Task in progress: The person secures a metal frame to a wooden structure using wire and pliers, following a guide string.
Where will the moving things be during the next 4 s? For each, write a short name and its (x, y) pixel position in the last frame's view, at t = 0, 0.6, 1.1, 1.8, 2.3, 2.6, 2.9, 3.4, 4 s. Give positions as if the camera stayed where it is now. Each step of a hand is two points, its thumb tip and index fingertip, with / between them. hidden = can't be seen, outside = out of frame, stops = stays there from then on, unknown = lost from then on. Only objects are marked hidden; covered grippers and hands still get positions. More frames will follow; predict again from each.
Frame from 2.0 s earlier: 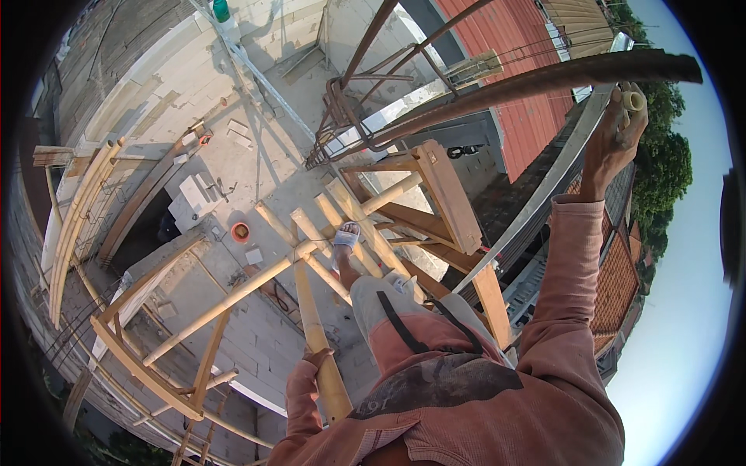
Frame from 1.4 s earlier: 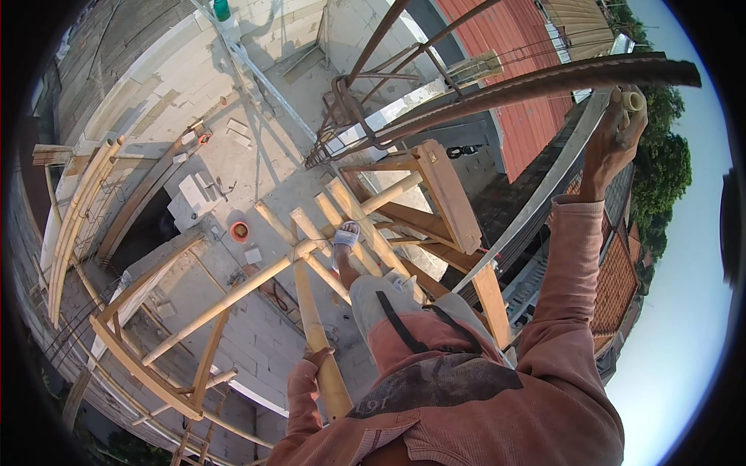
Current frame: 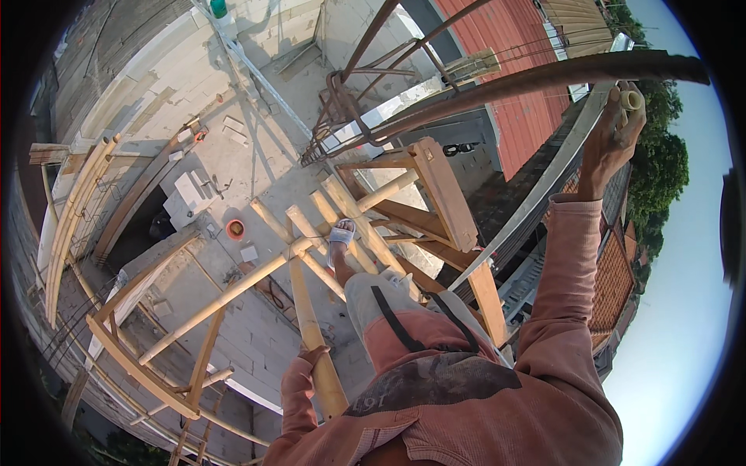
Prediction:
white pipe spool with string: (632, 100) (694, 235) (637, 326) (577, 381) (569, 381) (572, 387) (544, 355) stops
left hand: (320, 343)/(311, 341) (307, 332)/(290, 320) (512, 282)/(521, 247) (562, 366)/(555, 346) (575, 384)/(577, 372) (586, 374)/(563, 380) (546, 353)/(547, 340) (550, 365)/(550, 353) (545, 364)/(546, 349)
right hand: (616, 89)/(627, 84) (691, 217)/(698, 196) unknown

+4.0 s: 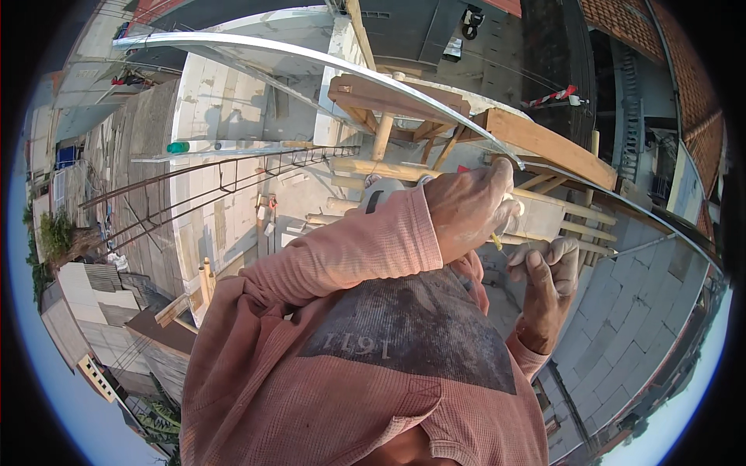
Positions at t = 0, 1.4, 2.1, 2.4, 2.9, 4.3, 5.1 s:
white pipe spool with string: (513, 217) (496, 207) (579, 289) (608, 307) (574, 259) hidden hidden
red-handled pincer pliers: hidden (493, 223) (493, 223) (493, 223) (493, 223) (484, 224) (463, 240)
left hand: (514, 227)/(501, 199) (498, 222)/(482, 197) (574, 269)/(557, 260) (481, 229)/(469, 209) (406, 206)/(393, 191) (340, 207)/(329, 197) (441, 189)/(440, 186)
right hand: (539, 245)/(551, 254) (505, 246)/(510, 252) (578, 292)/(578, 275) (613, 309)/(608, 292) (578, 257)/(571, 251) (477, 227)/(483, 229) (466, 259)/(460, 253)

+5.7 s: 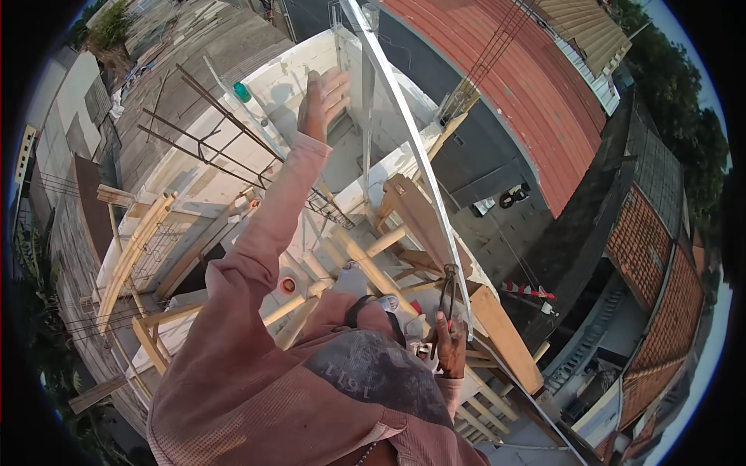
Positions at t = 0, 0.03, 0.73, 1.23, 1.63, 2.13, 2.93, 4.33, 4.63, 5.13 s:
red-handled pincer pliers: (448, 305) (448, 304) (482, 270) (490, 100) (446, 70) (441, 57) (446, 43) (448, 49) (445, 48) (440, 34)
left hand: (322, 83)/(348, 82) (304, 58)/(331, 53) (355, 34)/(368, 30) (372, 32)/(372, 28) (372, 29)/(377, 27) (376, 31)/(380, 29) (378, 31)/(384, 29) (390, 30)/(387, 30) (390, 26)/(386, 26) unknown
right hand: (440, 312)/(435, 316) (442, 312)/(438, 315) (474, 283)/(480, 271) (504, 73)/(484, 84) (414, 40)/(418, 72) (423, 32)/(416, 54) (438, 47)/(443, 45) (426, 46)/(440, 55) (438, 76)/(447, 48) (460, 41)/(435, 8)

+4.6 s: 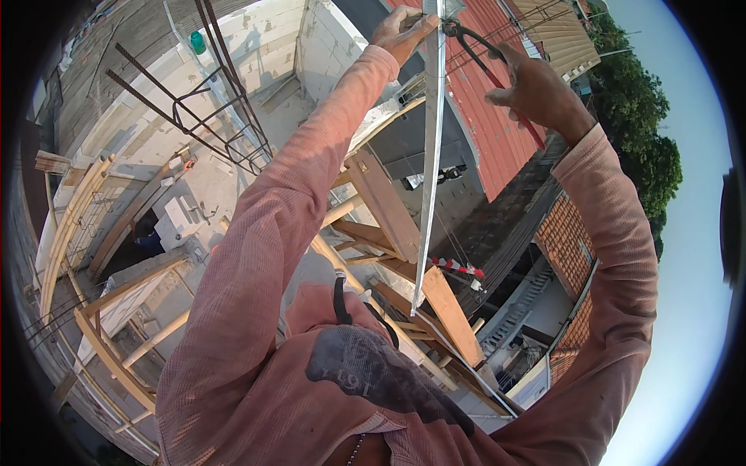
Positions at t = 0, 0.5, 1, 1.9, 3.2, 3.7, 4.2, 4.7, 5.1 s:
red-handled pincer pliers: (492, 61) (497, 49) (485, 52) (487, 82) (446, 10) (481, 22) (478, 57) (485, 55) (485, 58)
right hand: (485, 89)/(496, 63) (520, 67)/(515, 31) (496, 69)/(518, 77) (501, 57)/(469, 76) (421, 16)/outside (465, 27)/(470, 23) (464, 42)/(457, 65) (460, 43)/(477, 65) (468, 36)/(466, 58)

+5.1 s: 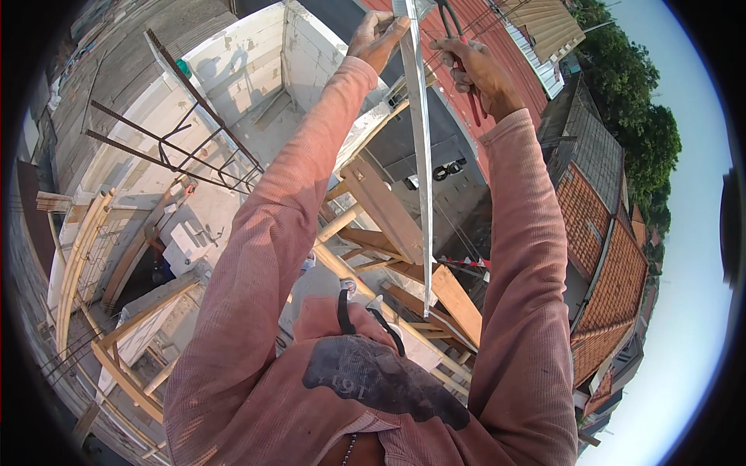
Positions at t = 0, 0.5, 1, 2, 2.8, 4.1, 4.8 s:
red-handled pincer pliers: (460, 54) (461, 53) (446, 32) (443, 35) (444, 37) (452, 35) (476, 35)
left hand: (408, 22)/(397, 14) (409, 20)/(395, 15) (402, 19)/(380, 11) (391, 13)/(379, 0) (409, 21)/(378, 6) (400, 19)/(392, 10) (402, 8)/(410, 9)
right hand: (440, 34)/(442, 56) (438, 35)/(435, 45) (426, 12)/(431, 21) (414, 12)/(418, 20) (419, 21)/(420, 29) (425, 19)/(431, 21) (464, 13)/(459, 23)

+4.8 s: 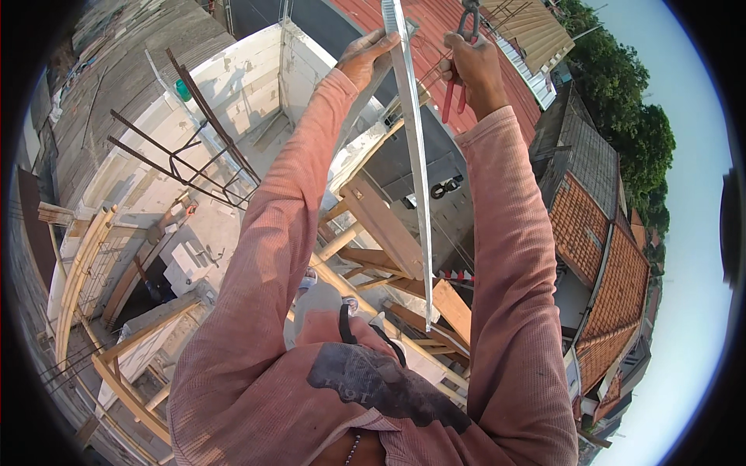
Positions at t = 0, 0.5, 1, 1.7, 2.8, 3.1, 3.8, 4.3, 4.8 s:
red-handled pincer pliers: (463, 54) (439, 50) (421, 33) (420, 57) (400, 57) (415, 27) (491, 102) (503, 80) (484, 34)
right hand: (450, 33)/(447, 43) (428, 58)/(422, 32) (419, 46)/(417, 36) (425, 65)/(423, 35) (415, 57)/(409, 31) (405, 39)/(421, 19) (476, 73)/(479, 84) (517, 104)/(506, 67) (504, 51)/(446, 25)

